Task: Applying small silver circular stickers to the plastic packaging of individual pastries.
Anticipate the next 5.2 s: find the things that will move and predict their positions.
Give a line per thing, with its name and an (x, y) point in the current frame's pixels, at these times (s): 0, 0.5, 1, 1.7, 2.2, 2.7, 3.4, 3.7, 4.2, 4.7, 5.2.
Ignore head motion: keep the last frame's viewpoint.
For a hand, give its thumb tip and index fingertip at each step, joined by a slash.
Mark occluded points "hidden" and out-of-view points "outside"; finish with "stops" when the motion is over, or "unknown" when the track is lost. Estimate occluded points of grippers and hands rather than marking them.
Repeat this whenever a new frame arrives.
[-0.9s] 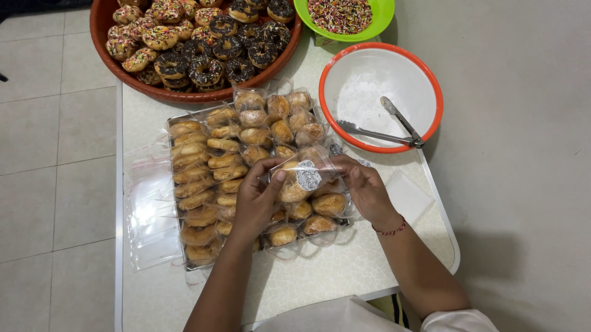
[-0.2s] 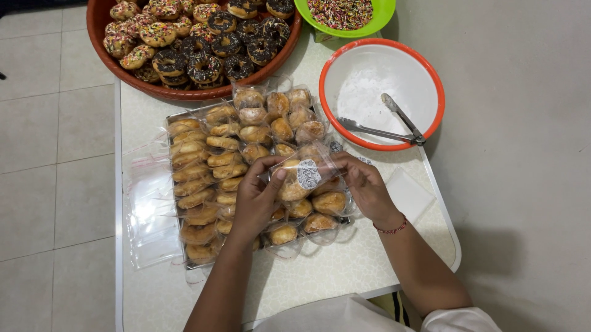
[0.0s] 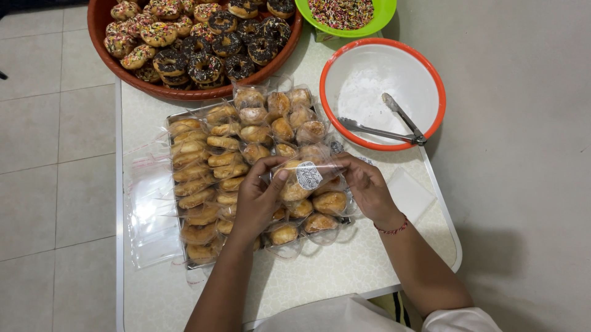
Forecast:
bagged golden pastry with silver sticker: (296, 180) (295, 181) (294, 181) (295, 180) (295, 181) (276, 173) (153, 95) (170, 105) (186, 114) stops
left hand: (282, 170)/(286, 160) (285, 171)/(288, 159) (284, 170)/(287, 159) (285, 171)/(287, 159) (283, 171)/(286, 159) (268, 177)/(253, 158) (149, 99)/(140, 96) (166, 115)/(162, 99) (170, 113)/(168, 102) (169, 111)/(161, 97) (144, 141)/(142, 135)
right hand: (363, 166)/(328, 167) (359, 177)/(320, 169) (358, 176)/(319, 169) (359, 177)/(320, 172) (349, 183)/(314, 177) (375, 147)/(362, 144) (357, 184)/(347, 183) (357, 185)/(345, 182) (358, 187)/(344, 181) (357, 184)/(345, 178) (354, 179)/(347, 171)

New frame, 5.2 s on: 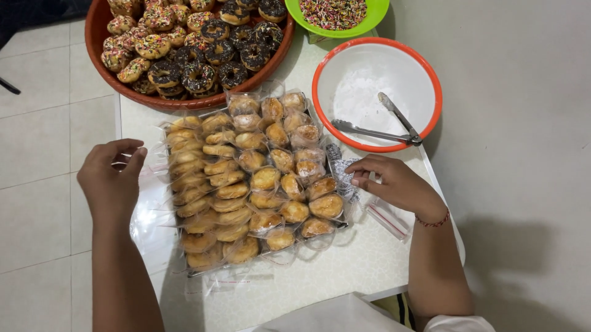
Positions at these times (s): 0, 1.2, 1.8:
bagged golden pastry: (182, 136) (171, 135) (312, 205)
left hand: (142, 151)/(140, 146) (133, 127)/(130, 126) (292, 196)/(283, 166)
right hand: (353, 180)/(346, 173) (360, 172)/(352, 168) (317, 213)/(318, 194)

